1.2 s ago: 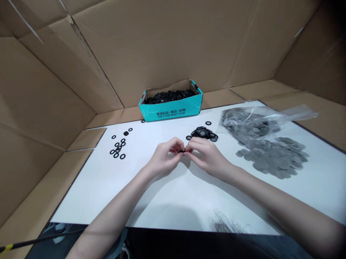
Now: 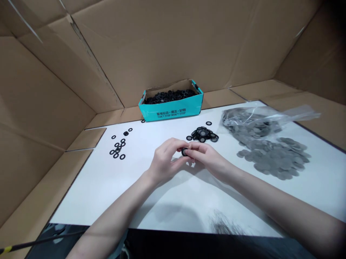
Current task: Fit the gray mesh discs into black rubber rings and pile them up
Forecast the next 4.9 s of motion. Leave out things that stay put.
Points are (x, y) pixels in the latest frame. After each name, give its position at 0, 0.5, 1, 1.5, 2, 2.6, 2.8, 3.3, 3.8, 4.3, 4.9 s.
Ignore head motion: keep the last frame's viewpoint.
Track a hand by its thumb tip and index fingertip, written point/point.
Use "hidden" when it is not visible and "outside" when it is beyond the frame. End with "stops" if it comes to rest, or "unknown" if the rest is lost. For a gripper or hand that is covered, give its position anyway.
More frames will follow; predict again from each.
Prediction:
black rubber ring with mesh: (184, 152) (184, 151) (184, 151) (184, 152) (186, 151) (187, 148) (186, 150) (186, 150) (212, 128) (209, 130) hidden
left hand: (193, 157)/(189, 149) (191, 154)/(187, 148) (187, 153)/(188, 147) (188, 154)/(190, 149) (184, 148)/(183, 139) (188, 152)/(185, 139) (189, 155)/(190, 143) (181, 152)/(194, 144) (162, 135)/(165, 123) (129, 136)/(131, 131) (126, 140)/(129, 132)
right hand: (183, 151)/(186, 156) (182, 149)/(186, 155) (182, 150)/(183, 155) (183, 150)/(183, 154) (186, 151)/(187, 154) (186, 148)/(187, 151) (184, 148)/(187, 153) (184, 149)/(183, 151) (212, 128)/(212, 124) (211, 132)/(209, 131) (247, 136)/(247, 139)

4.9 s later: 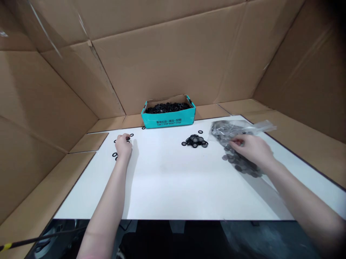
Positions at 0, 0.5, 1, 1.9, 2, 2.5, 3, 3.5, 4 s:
black rubber ring: hidden (131, 138) (135, 138) (178, 149) (180, 149) (179, 152) stops
gray mesh disc: hidden hidden (240, 139) (180, 147) (181, 149) (179, 150) (178, 154) stops
left hand: (128, 144)/(131, 137) (131, 141)/(134, 137) (136, 138)/(137, 136) (178, 151)/(179, 147) (180, 153)/(181, 148) (181, 151)/(179, 149) (177, 152)/(178, 147) (179, 154)/(181, 150) (177, 154)/(178, 153)
right hand: (231, 144)/(232, 146) (234, 147)/(234, 147) (242, 139)/(244, 140) (181, 146)/(181, 149) (182, 147)/(182, 149) (180, 150)/(182, 152) (180, 154)/(182, 158) (180, 155)/(182, 159) (179, 156)/(182, 160)

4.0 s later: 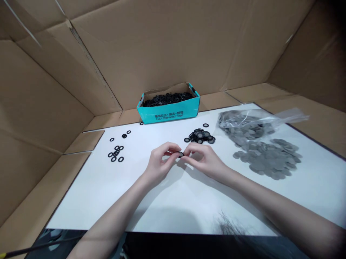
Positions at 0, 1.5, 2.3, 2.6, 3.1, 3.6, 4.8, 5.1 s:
left hand: (179, 154)/(180, 153) (178, 156)/(182, 155) (178, 155)/(179, 155) (178, 155)/(178, 153) (178, 157)/(182, 156) (179, 157)/(181, 156) (178, 160)/(180, 158) (177, 161)/(179, 160)

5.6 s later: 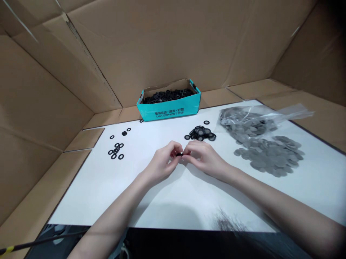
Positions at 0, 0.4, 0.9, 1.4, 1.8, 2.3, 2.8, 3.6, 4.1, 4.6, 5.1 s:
black rubber ring: (180, 154) (180, 153) (181, 155) (180, 153) (181, 155) (182, 154) (183, 154) (208, 129) (208, 137) hidden hidden
gray mesh disc: (180, 154) (180, 154) (181, 155) (180, 153) (181, 155) (182, 154) (183, 154) (208, 129) (208, 137) hidden hidden
left hand: (179, 157)/(181, 154) (176, 157)/(178, 154) (178, 157)/(180, 156) (182, 159)/(184, 149) (185, 159)/(182, 149) (185, 158)/(185, 148) (186, 159)/(188, 149) (156, 137)/(158, 128) (128, 135)/(130, 130) (124, 143)/(126, 137) (120, 147)/(124, 137)
right hand: (182, 155)/(187, 160) (183, 154)/(187, 160) (183, 155)/(186, 159) (184, 153)/(184, 156) (179, 156)/(185, 160) (180, 156)/(185, 159) (181, 156)/(185, 159) (209, 130)/(208, 127) (209, 137)/(211, 136) (244, 135)/(246, 136) (255, 138)/(254, 136)

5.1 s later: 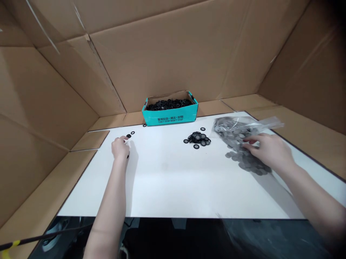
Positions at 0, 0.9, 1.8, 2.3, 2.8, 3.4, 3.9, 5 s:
black rubber ring: hidden (131, 140) (137, 137) (146, 137) (168, 148) (181, 148) (186, 144) (178, 148)
gray mesh disc: hidden hidden hidden (244, 144) (194, 146) (182, 147) (186, 144) (179, 150)
left hand: (124, 148)/(128, 140) (128, 141)/(133, 136) (135, 138)/(140, 133) (144, 138)/(148, 134) (171, 148)/(170, 146) (184, 150)/(181, 147) (188, 144)/(183, 144) (179, 148)/(180, 149)
right hand: (244, 143)/(244, 142) (243, 144)/(241, 144) (248, 142)/(244, 142) (247, 143)/(250, 141) (193, 144)/(193, 147) (181, 145)/(183, 147) (185, 142)/(186, 144) (181, 149)/(181, 153)

